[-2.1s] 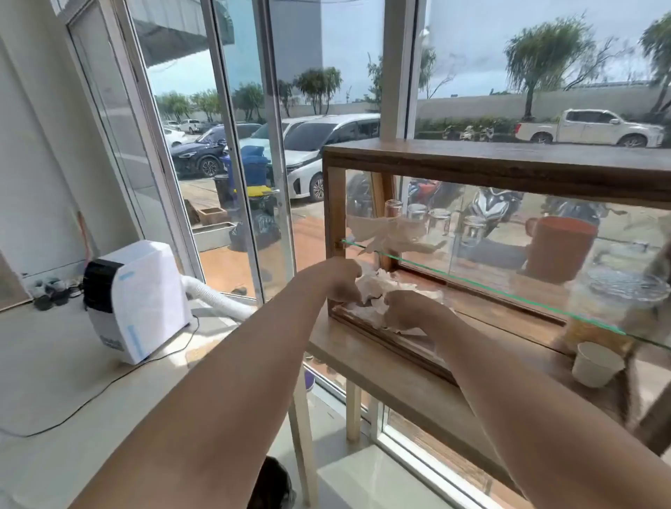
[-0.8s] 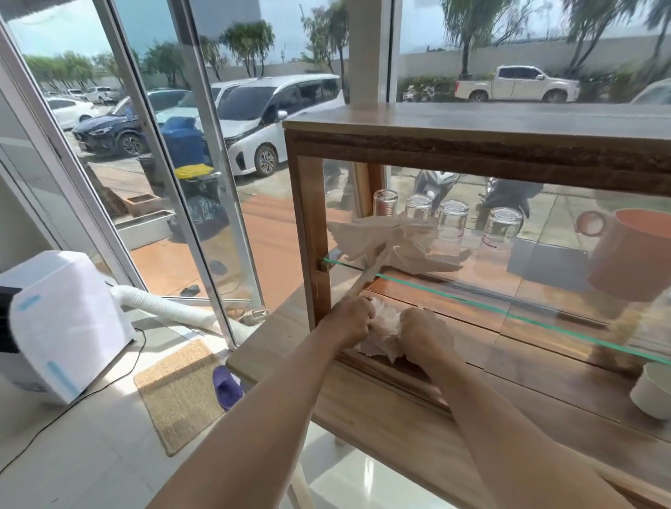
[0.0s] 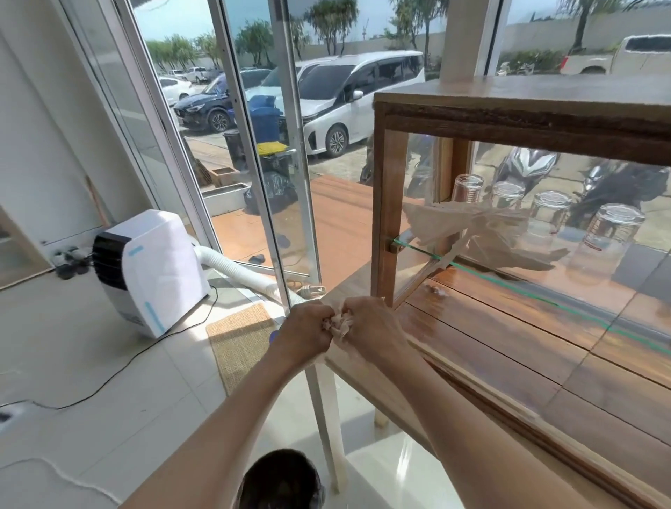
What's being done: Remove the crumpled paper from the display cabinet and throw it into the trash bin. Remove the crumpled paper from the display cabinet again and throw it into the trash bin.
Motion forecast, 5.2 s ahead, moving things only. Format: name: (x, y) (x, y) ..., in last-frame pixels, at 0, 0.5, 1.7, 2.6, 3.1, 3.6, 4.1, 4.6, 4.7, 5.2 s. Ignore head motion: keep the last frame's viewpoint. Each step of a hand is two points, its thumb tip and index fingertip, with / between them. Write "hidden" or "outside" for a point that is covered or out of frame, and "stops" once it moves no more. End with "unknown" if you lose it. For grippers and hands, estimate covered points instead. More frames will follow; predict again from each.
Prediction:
crumpled pale paper: (338, 324) (252, 365) (273, 496) (271, 494) (269, 505) stops
left hand: (326, 325)/(327, 330) (226, 368)/(230, 382) (235, 494)/(237, 498) (243, 489)/(244, 492) (202, 419)/(202, 433) (236, 326)/(226, 346) (427, 258)/(427, 241) (467, 241)/(476, 200) (463, 243)/(476, 236) (444, 215)/(445, 223)
right hand: (338, 326)/(340, 324) (263, 361)/(250, 361) (272, 467)/(270, 467) (267, 463)/(270, 468) (234, 401)/(241, 404) (265, 324)/(267, 328) (466, 253)/(466, 243) (460, 247)/(495, 217) (474, 247)/(489, 235) (506, 235)/(498, 217)

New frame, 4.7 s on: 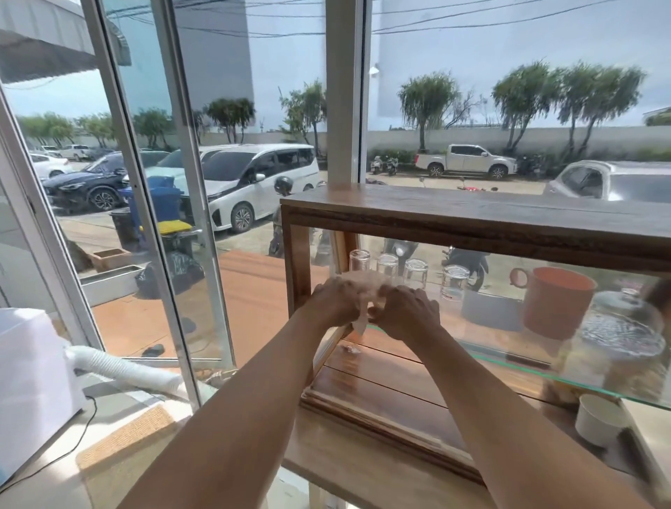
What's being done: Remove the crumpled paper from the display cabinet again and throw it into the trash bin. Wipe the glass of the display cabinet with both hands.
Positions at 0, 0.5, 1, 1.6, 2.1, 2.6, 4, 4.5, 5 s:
crumpled pale paper: (366, 290) (363, 293) (265, 348) (114, 499) outside outside outside outside hidden
left hand: (363, 304)/(372, 297) (345, 284)/(347, 290) (253, 346)/(257, 351) outside outside outside unknown
right hand: (371, 306)/(380, 296) (390, 295)/(383, 282) (285, 341)/(271, 344) (147, 474)/(128, 484) outside outside unknown

